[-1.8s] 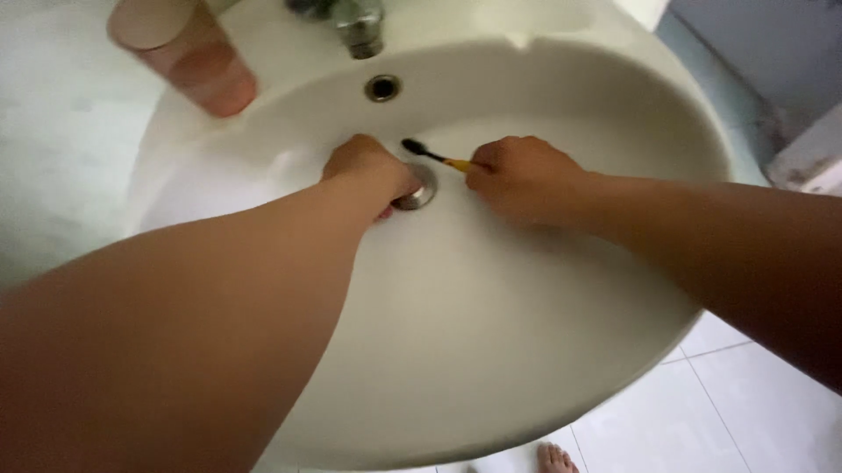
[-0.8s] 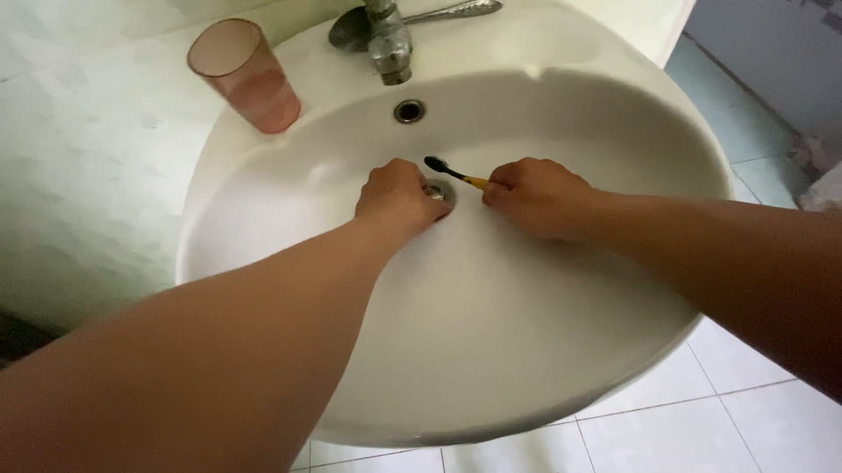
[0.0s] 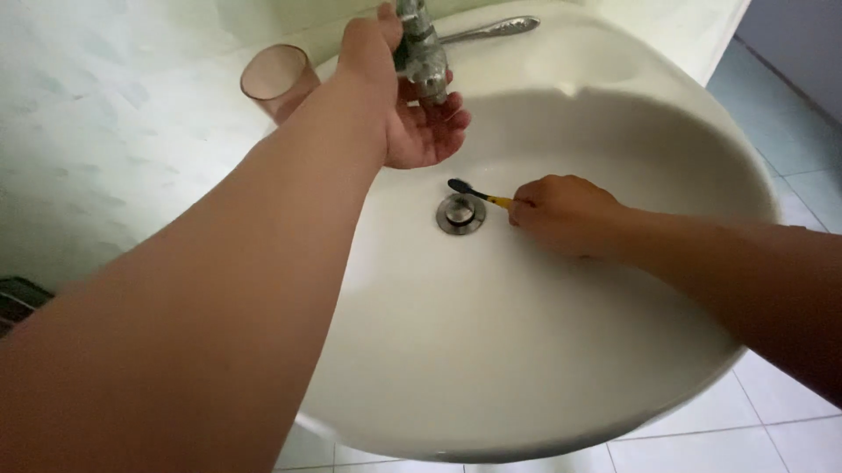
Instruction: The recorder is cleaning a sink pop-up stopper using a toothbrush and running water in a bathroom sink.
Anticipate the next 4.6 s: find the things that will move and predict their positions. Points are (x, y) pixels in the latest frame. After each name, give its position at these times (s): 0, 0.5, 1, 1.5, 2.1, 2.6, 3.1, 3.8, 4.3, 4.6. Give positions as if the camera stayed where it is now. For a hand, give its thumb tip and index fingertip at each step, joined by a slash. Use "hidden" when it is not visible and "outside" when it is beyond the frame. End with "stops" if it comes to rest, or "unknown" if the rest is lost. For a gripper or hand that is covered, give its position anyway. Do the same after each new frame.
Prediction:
yellow and black toothbrush: (508, 204) (501, 210) (483, 217) (482, 219) (447, 177) (463, 214) (454, 226) (404, 159) (418, 150) (403, 156)
chrome faucet lever: (410, 9) (410, 7) (410, 7) (410, 7) outside (405, 4) outside stops
left hand: (379, 9)/(434, 78) (380, 111)/(421, 116) (438, 165)/(446, 171) (430, 190)/(435, 196) outside/(416, 38) (415, 11)/(385, 34) (449, 197)/(463, 204) (404, 161)/(395, 162) (415, 146)/(405, 151) (404, 161)/(391, 170)
right hand: (515, 215)/(522, 229) (506, 218)/(512, 226) (489, 226)/(494, 226) (483, 228)/(494, 245) (429, 177)/(427, 190) (459, 222)/(458, 221) (451, 226)/(456, 246) (484, 208)/(498, 224) (490, 202)/(503, 219) (501, 198)/(505, 217)

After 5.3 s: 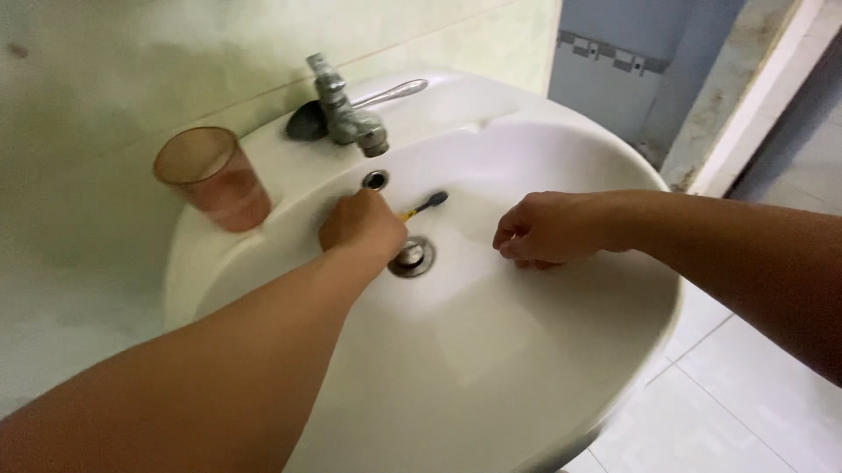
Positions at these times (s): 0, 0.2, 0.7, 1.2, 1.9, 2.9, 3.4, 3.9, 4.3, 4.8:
yellow and black toothbrush: (397, 221) (467, 179) (457, 215) (391, 234) (341, 259) (397, 252) (353, 267) (350, 277) (362, 284) (431, 271)
left hand: (396, 231)/(380, 229) (467, 187)/(457, 197) (453, 224)/(442, 227) (401, 250)/(378, 251) (356, 270)/(341, 270) (394, 264)/(374, 264) (334, 286)/(329, 297) (341, 283)/(321, 288) (343, 303)/(335, 322) (442, 290)/(432, 291)
right hand: (502, 250)/(504, 257) (519, 256)/(523, 260) (528, 251)/(533, 258) (525, 246)/(527, 251) (505, 241)/(509, 250) (502, 229)/(502, 240) (495, 222)/(503, 239) (492, 220)/(501, 235) (498, 218)/(508, 234) (486, 226)/(489, 237)

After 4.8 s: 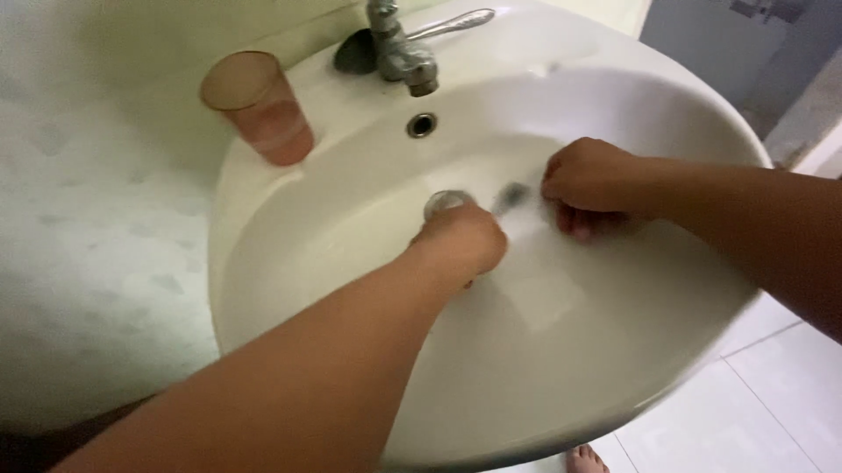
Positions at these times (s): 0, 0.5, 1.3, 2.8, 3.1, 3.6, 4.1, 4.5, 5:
yellow and black toothbrush: (479, 231) (464, 234) (372, 184) (468, 248) (594, 190) (694, 197) (742, 218) (662, 251) (609, 258)
translucent pink cup: (261, 109) (261, 109) (261, 109) (273, 80) (373, 184) (507, 214) (579, 186) (622, 149) (492, 166)
left hand: (486, 253)/(476, 252) (460, 244)/(450, 246) (366, 201)/(359, 203) (369, 87)/(283, 36) (453, 209)/(405, 131) (551, 262)/(519, 178) (614, 244)/(583, 151) (623, 216)/(623, 114) (522, 213)/(484, 130)
right hand: (549, 191)/(549, 205) (560, 190)/(554, 203) (553, 183)/(549, 195) (469, 262)/(467, 259) (596, 200)/(604, 200) (692, 202)/(703, 207) (748, 224)/(777, 215) (668, 268)/(652, 245) (629, 281)/(633, 270)

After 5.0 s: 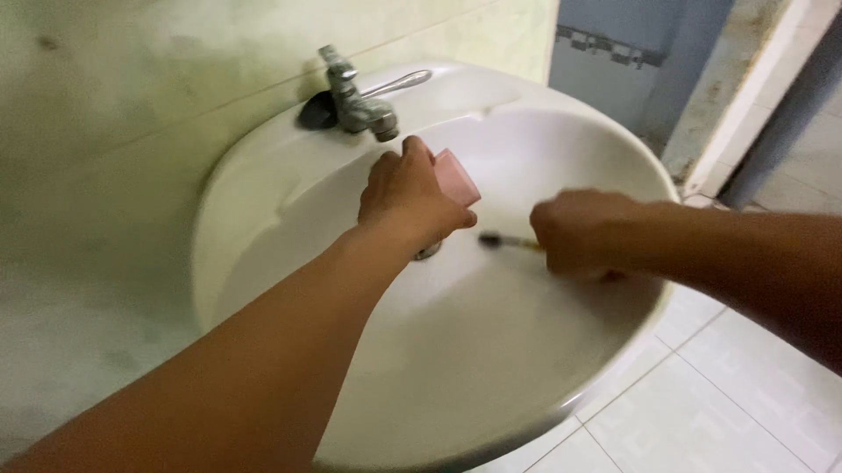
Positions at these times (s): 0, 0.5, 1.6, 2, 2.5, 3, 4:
yellow and black toothbrush: (547, 247) (521, 280) (539, 241) (485, 289) (476, 262) (468, 272) (520, 297)
translucent pink cup: (443, 184) (405, 209) (407, 226) (404, 233) (408, 245) (413, 241) (363, 263)
left hand: (472, 222)/(427, 162) (430, 251)/(391, 188) (431, 262)/(391, 212) (425, 268)/(396, 218) (429, 272)/(422, 219) (406, 265)/(430, 213) (379, 296)/(367, 228)
right hand: (566, 261)/(567, 253) (525, 291)/(537, 293) (539, 250)/(546, 249) (497, 295)/(507, 297) (484, 272)/(492, 265) (473, 281)/(483, 278) (524, 300)/(539, 295)

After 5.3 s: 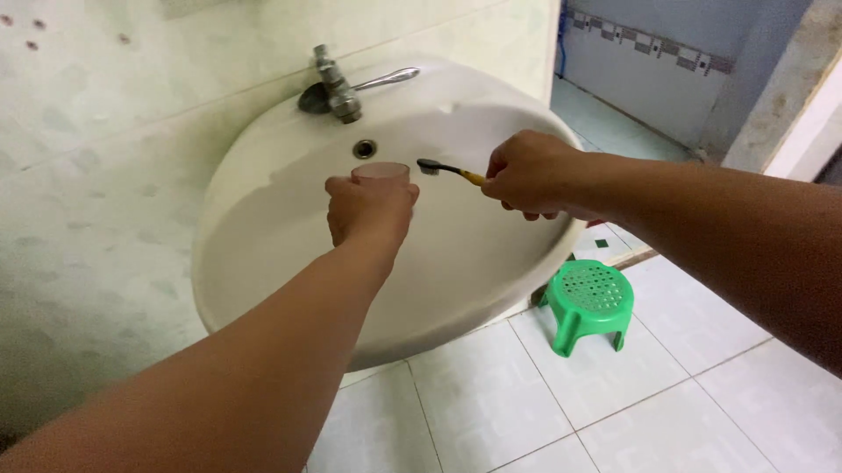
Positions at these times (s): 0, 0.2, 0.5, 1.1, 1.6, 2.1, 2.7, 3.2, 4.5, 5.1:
yellow and black toothbrush: (484, 183) (484, 167) (430, 127) (382, 109) (368, 153) (389, 133) (329, 42) (342, 40) (366, 151) (348, 172)
translucent pink cup: (379, 188) (370, 188) (318, 179) (299, 166) (305, 171) (289, 194) (373, 147) (379, 158) (245, 136) (255, 123)
chrome faucet lever: (325, 63) (325, 63) (325, 63) (325, 63) (325, 63) (325, 63) (334, 49) (334, 53) (318, 52) (318, 52)
left hand: (414, 195)/(360, 184) (406, 186)/(353, 194) (348, 173)/(290, 186) (328, 159)/(267, 169) (335, 161)/(277, 174) (314, 186)/(253, 200) (398, 148)/(344, 146) (404, 157)/(353, 158) (274, 138)/(238, 131) (277, 142)/(254, 125)
right hand: (490, 187)/(497, 199) (497, 171)/(491, 179) (436, 131)/(436, 128) (382, 117)/(391, 129) (377, 154)/(382, 154) (400, 150)/(403, 135) (336, 68)/(352, 63) (352, 54)/(374, 72) (382, 159)/(390, 173) (359, 180)/(367, 180)

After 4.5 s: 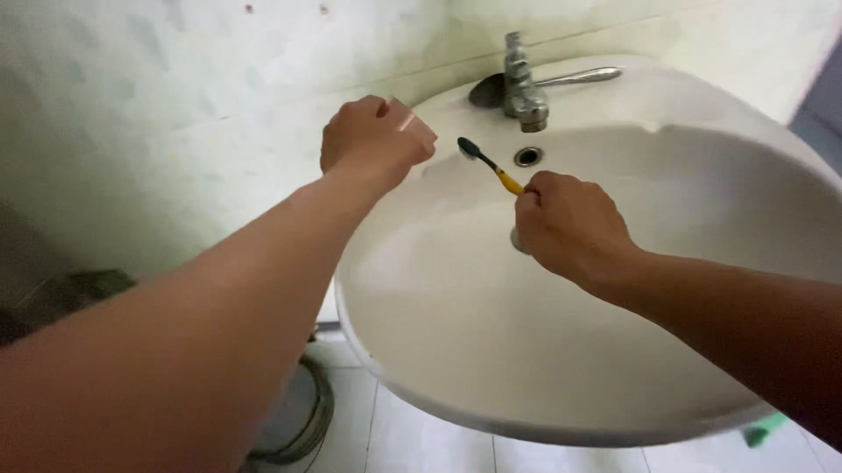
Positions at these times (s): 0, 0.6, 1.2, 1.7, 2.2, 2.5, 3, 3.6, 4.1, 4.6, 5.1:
yellow and black toothbrush: (516, 188) (484, 206) (460, 214) (580, 212) (509, 214) (518, 194) (452, 210) (455, 223) (488, 217) (520, 194) (498, 176)
translucent pink cup: (401, 134) (418, 122) (404, 125) (408, 130) (411, 124) (415, 124) (402, 120) (396, 118) (387, 114) (393, 107) (397, 109)
left hand: (426, 144)/(398, 126) (429, 148)/(418, 124) (415, 131)/(416, 105) (416, 143)/(414, 119) (416, 134)/(416, 100) (424, 132)/(414, 99) (410, 128)/(403, 94) (404, 126)/(396, 92) (392, 118)/(396, 88) (400, 113)/(395, 86) (403, 115)/(398, 82)
right hand: (530, 205)/(534, 220) (490, 220)/(501, 221) (464, 233)/(471, 222) (581, 232)/(589, 223) (504, 247)/(510, 222) (516, 222)/(519, 204) (457, 231)/(460, 227) (461, 242)/(463, 228) (487, 247)/(495, 221) (515, 219)/(520, 197) (499, 203)/(496, 188)

